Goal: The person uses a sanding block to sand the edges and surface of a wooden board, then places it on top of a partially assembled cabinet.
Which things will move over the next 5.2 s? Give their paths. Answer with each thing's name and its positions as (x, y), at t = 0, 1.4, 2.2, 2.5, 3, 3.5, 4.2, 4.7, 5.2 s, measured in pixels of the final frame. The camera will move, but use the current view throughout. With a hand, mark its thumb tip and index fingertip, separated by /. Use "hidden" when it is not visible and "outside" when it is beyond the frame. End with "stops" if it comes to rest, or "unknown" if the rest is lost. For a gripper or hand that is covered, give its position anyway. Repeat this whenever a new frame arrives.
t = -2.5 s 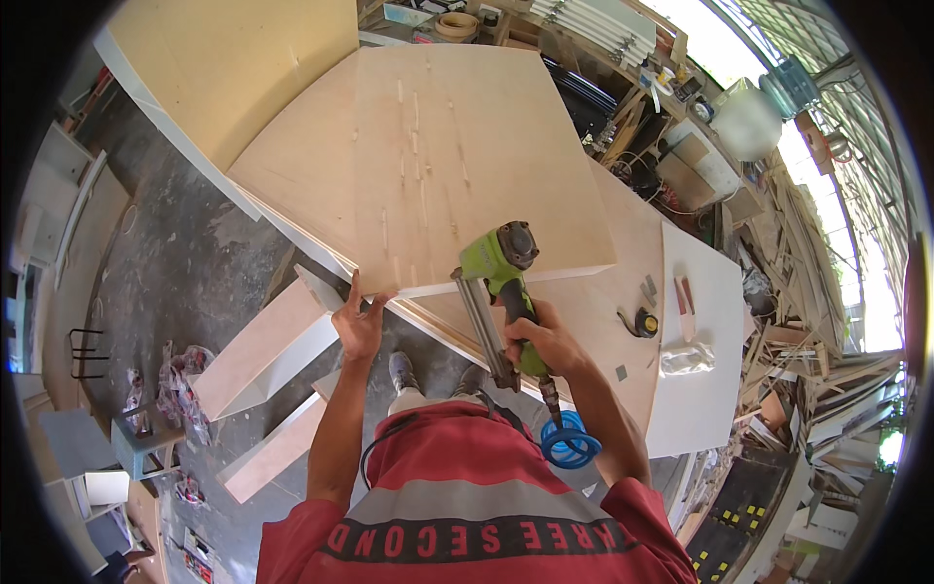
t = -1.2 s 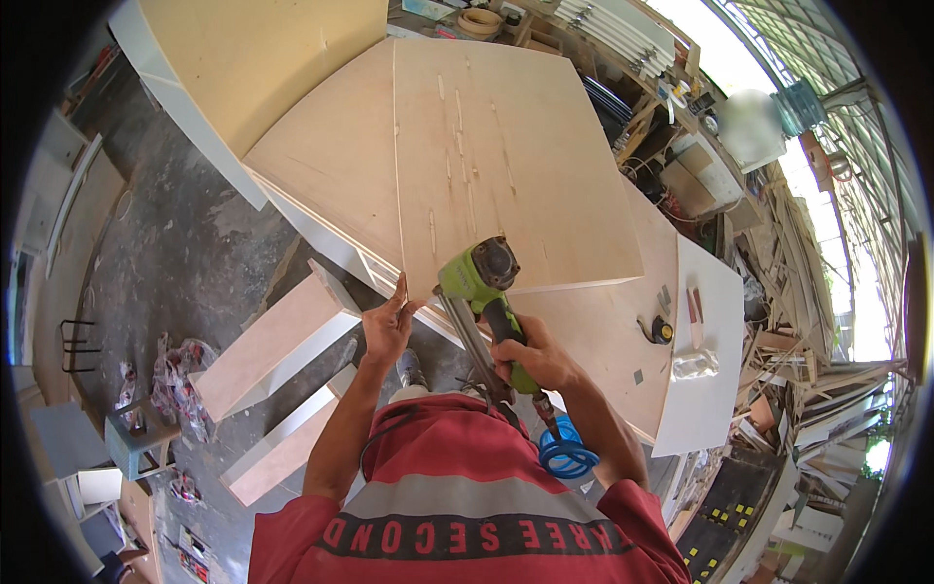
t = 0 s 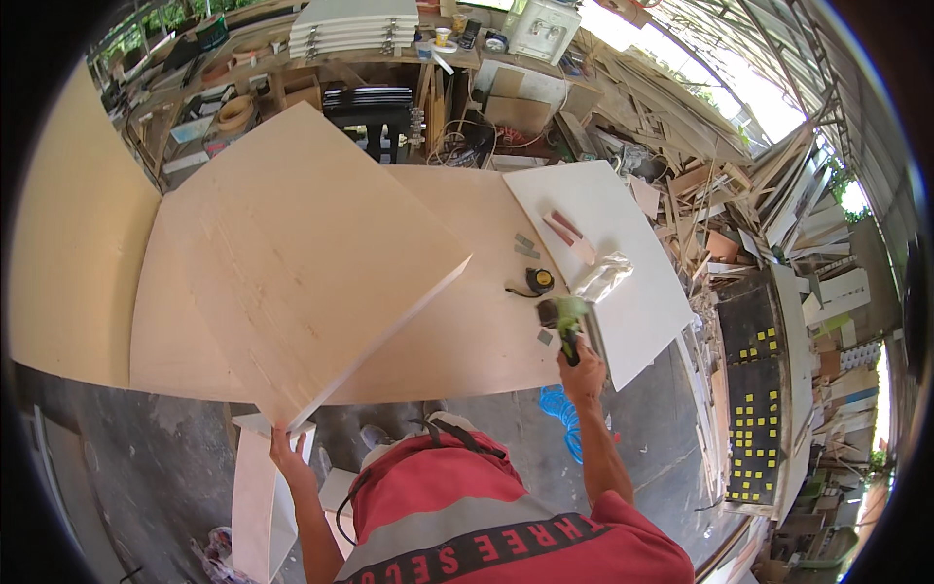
green pneumatic nail gun: (569, 324) (612, 333) (612, 333) (612, 333) (612, 333) (612, 333) (611, 325) stops
plywood drawer with bottom panel: (304, 255) (288, 274) (320, 261) (325, 249) (325, 242) stops
blue coiled air hose: (563, 418) (578, 404) stops
left hand: (275, 427)/(279, 416) (206, 354)/(197, 351) (208, 234)/(204, 242) (224, 202)/(214, 207) (285, 256)/(273, 223) (443, 250)/(447, 229) (303, 365)/(293, 330) (231, 422)/(223, 421) (353, 320)/(331, 290)
right hand: (560, 353)/(574, 341) (402, 261)/(392, 247) (309, 430)/(345, 397) (282, 401)/(318, 371) (399, 326)/(394, 312) (528, 326)/(528, 321) (597, 340)/(613, 330) (590, 343)/(607, 344) (602, 352)/(611, 353)

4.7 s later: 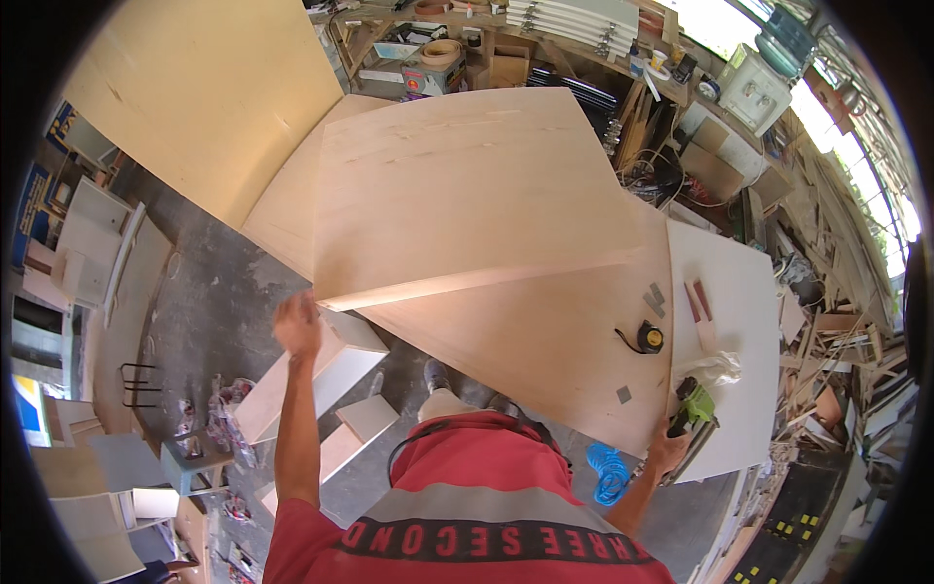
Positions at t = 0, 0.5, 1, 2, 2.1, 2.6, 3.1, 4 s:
green pneumatic nail gun: (692, 412) (695, 417) (713, 394) (669, 262) (669, 262) (664, 264) (648, 263) (622, 264)
blue coiled air hose: (609, 473) (610, 473) (609, 454) (650, 393) (650, 394) (654, 401) (644, 402) (632, 409)
left hand: (311, 298)/(305, 293) (468, 273)/(462, 236) stops
right hand: (665, 420)/(680, 431) (670, 435)/(677, 442) (696, 416)/(704, 410) (679, 272)/(665, 265) (679, 272)/(665, 265) (673, 275)/(659, 268) (659, 278)/(646, 270) (631, 286)/(621, 273)

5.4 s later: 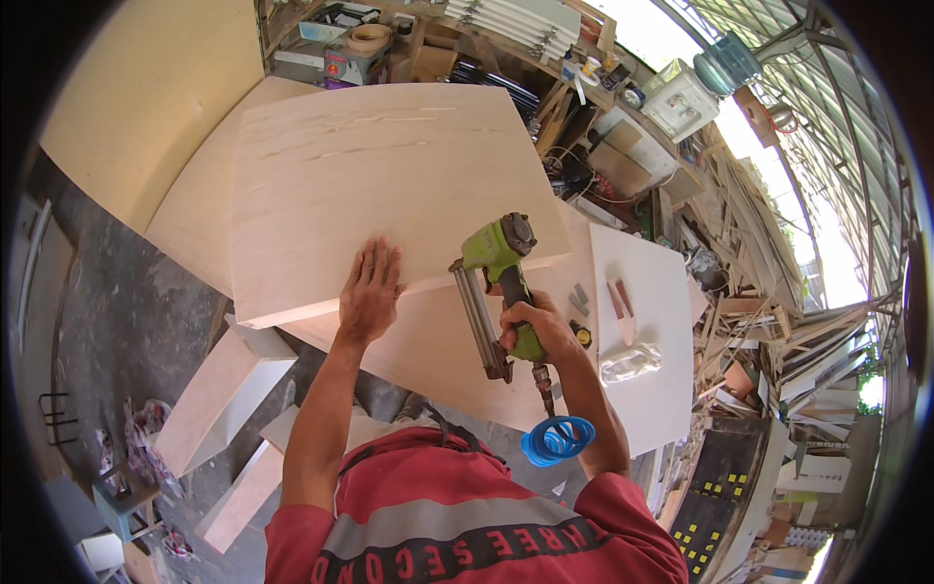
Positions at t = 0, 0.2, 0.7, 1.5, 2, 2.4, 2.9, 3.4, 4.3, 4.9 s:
green pneumatic nail gun: (498, 285) (494, 286) (473, 289) (471, 292) (459, 290) (455, 292) (409, 300) (375, 309) (346, 315) (328, 319)
blue coiled air hose: (558, 441) (555, 441) (549, 442) (540, 444) (540, 442) (532, 446) (506, 454) (487, 457) (468, 463) (456, 468)
left hand: (402, 284)/(396, 247) (403, 285)/(398, 247) (413, 284)/(406, 247) (424, 279)/(419, 243) (316, 305)/(292, 264) (318, 307)/(291, 267) (320, 309)/(293, 269) (324, 312)/(294, 271) (324, 324)/(294, 275) (317, 327)/(289, 277)
right hand: (507, 311)/(495, 295) (504, 312)/(492, 296) (483, 320)/(472, 300) (483, 319)/(468, 302) (472, 320)/(458, 302) (467, 325)/(454, 309) (428, 335)/(418, 318) (399, 346)/(389, 323) (372, 355)/(362, 330) (352, 362)/(346, 341)

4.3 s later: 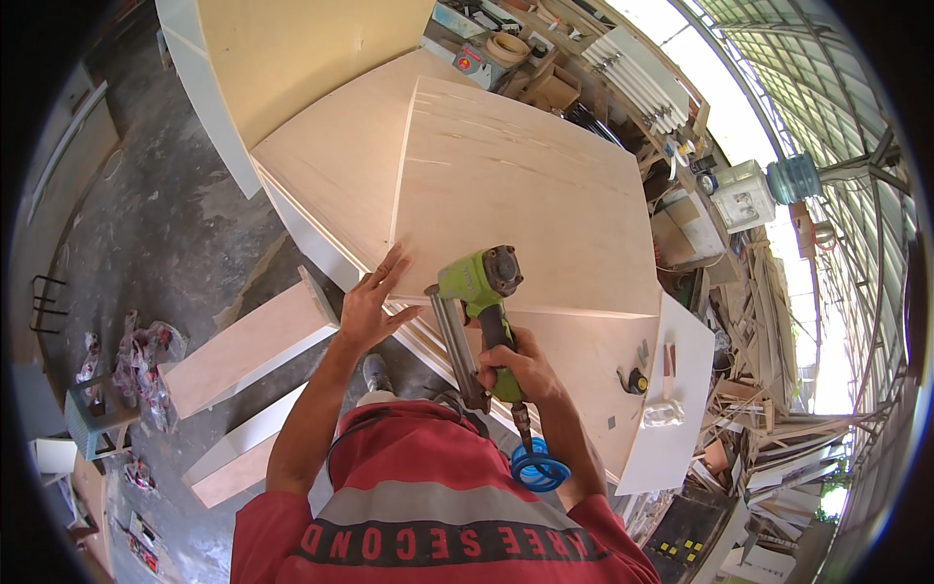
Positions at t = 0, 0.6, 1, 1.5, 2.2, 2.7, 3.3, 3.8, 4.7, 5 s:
green pneumatic nail gun: (480, 314) (462, 313) (562, 385) (664, 441) (684, 468) (683, 463) (632, 436) stops
plywood drawer with bottom panel: (524, 201) (524, 201) (524, 201) (524, 201) (524, 201) (524, 201) (524, 201) (485, 195) (514, 181) (502, 267)
blue coiled air hose: (539, 466) (523, 469) (542, 499) (557, 510) (573, 498) (573, 495) (558, 484) stops
left hand: (418, 310)/(410, 256) (411, 311)/(405, 255) (396, 324)/(393, 287) (579, 474)/(608, 413) (621, 458)/(639, 428) (615, 380)/(622, 391) (378, 229)/(378, 225) (340, 145)/(341, 158) (253, 125)/(272, 115) (220, 175)/(235, 153)
right hand: (484, 355)/(471, 328) (465, 356)/(454, 335) (547, 419)/(548, 391) (643, 468)/(650, 428) (663, 486)/(673, 452) (657, 480)/(670, 451) (612, 440)/(631, 441) (627, 291)/(637, 289) (624, 345)/(616, 335) (590, 382)/(594, 369)

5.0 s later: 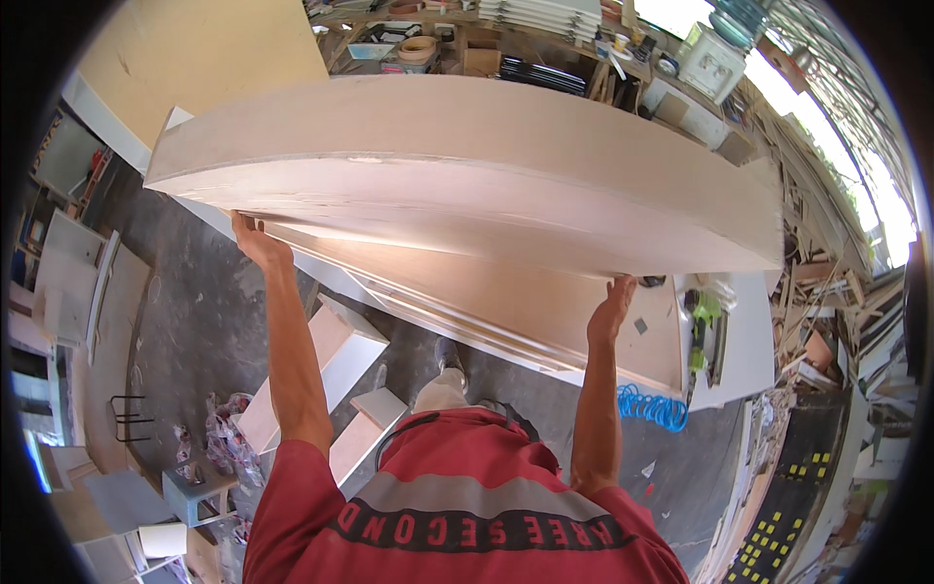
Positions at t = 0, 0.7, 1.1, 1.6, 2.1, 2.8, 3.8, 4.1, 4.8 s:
plywood drawer with bottom panel: (460, 182) (463, 397) (453, 438) (434, 502) outside (554, 547) (562, 455) (570, 452) (572, 422)
left hand: (230, 215)/(239, 200) (228, 394)/(250, 364) (266, 445)/(278, 416) (262, 559)/(249, 493) outside (458, 573)/(455, 550) (375, 544)/(360, 524) (382, 550)/(366, 531) (418, 570)/(405, 558)
right hand: (628, 278)/(632, 269) (664, 399)/(641, 376) (597, 481)/(582, 456) (556, 526)/(542, 511) outside (582, 537)/(567, 526) (575, 445)/(559, 447) (579, 440)/(562, 442) (586, 390)/(587, 386)

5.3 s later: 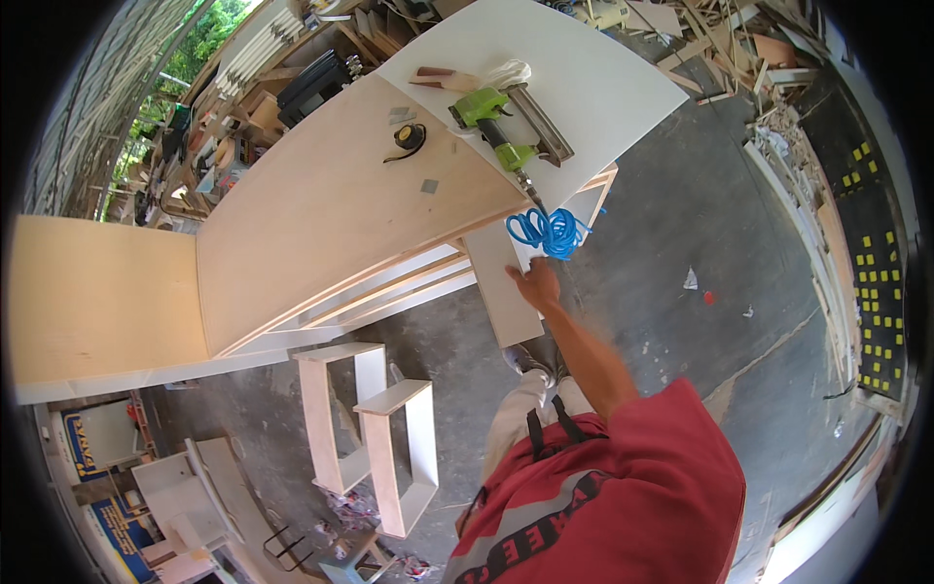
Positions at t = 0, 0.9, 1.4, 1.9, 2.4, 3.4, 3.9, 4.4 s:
plywood drawer with bottom panel: (506, 285) (508, 254) (504, 243) (527, 242) stops
bottomless plywood drawer frame: (400, 456) (400, 456) (400, 456) (400, 456) (400, 456) (398, 454) (379, 448) (236, 470)
left hand: (465, 506)/(459, 501) (434, 446)/(432, 440) (444, 483)/(441, 475) (437, 423)/(435, 421) (458, 458)/(457, 462) (423, 459)/(391, 444) (395, 490)/(363, 473) (262, 576)/(231, 572)
right hand: (505, 273)/(531, 260) (529, 241)/(533, 228) (518, 214)/(516, 209) (557, 293)/(564, 301) (556, 288)/(558, 291) (575, 404)/(583, 406) (516, 355)/(521, 354) (408, 385)/(399, 381)

